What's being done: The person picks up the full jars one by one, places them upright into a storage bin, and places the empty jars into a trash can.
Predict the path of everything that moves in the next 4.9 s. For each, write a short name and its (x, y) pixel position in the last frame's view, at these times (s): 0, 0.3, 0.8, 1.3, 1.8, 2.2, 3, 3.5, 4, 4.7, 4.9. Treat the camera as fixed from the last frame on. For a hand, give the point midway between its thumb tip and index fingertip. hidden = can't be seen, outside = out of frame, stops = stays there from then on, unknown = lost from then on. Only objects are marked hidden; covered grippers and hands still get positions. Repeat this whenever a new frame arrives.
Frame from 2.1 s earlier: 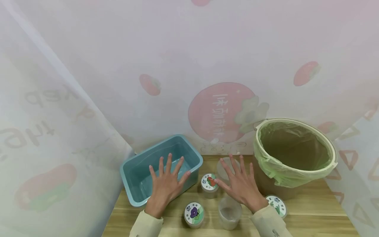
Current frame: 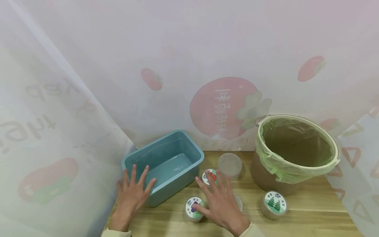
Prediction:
jar with purple grape lid: (195, 209) (195, 209) (195, 209) (195, 209) (195, 209) (195, 209) (194, 206) (194, 204) (193, 200) (191, 190) (188, 186)
right hand: (188, 190) (183, 195) (174, 205) (172, 214) (175, 216) (178, 214) (179, 213) (178, 211) (177, 208) (175, 195) (172, 192)

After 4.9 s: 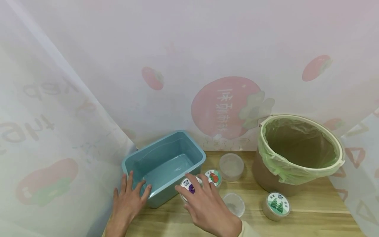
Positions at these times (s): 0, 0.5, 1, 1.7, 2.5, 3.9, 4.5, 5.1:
jar with purple grape lid: (191, 189) (182, 177) (174, 168) (166, 162) (163, 164) hidden hidden hidden
right hand: (174, 194) (165, 183) (157, 173) (149, 165) (148, 167) (151, 172) (152, 170) (153, 170)

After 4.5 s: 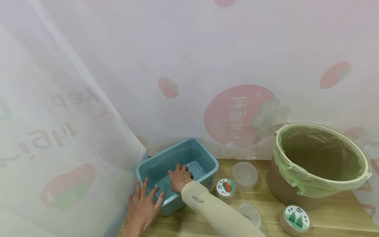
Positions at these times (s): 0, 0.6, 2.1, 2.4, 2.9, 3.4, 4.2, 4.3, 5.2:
right hand: (164, 177) (165, 176) (167, 184) (172, 184) (190, 183) (210, 185) (241, 194) (245, 196) (271, 207)

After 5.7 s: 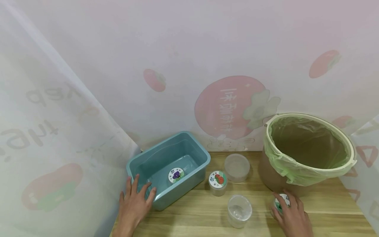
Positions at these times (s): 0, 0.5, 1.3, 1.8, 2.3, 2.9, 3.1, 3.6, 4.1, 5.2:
jar with green tree lid: (284, 206) (283, 207) (268, 192) (246, 175) (222, 167) (204, 161) (200, 158) (189, 153) (184, 153) (181, 160)
right hand: (263, 199) (262, 197) (249, 187) (227, 172) (204, 164) (187, 159) (183, 157) (173, 151) (169, 152) (166, 159)

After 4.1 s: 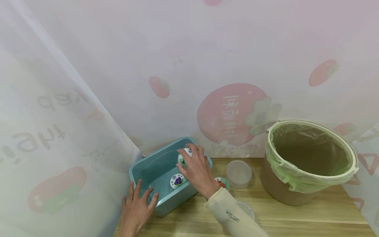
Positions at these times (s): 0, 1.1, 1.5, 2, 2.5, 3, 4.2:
jar with green tree lid: (186, 158) (184, 165) (185, 166) hidden hidden hidden hidden
right hand: (171, 157) (168, 163) (171, 166) (175, 169) (178, 166) (179, 166) (180, 172)

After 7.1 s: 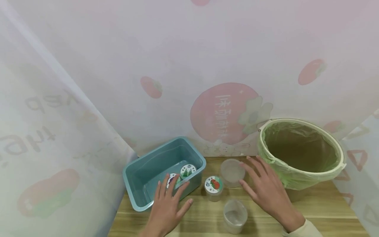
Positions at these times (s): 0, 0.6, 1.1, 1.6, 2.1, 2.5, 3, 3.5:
left hand: (184, 189) (206, 197) (220, 207) (230, 214) (237, 217) (237, 218) (236, 216) (237, 214)
right hand: (233, 171) (254, 170) (280, 161) (296, 161) (298, 165) (297, 166) unknown

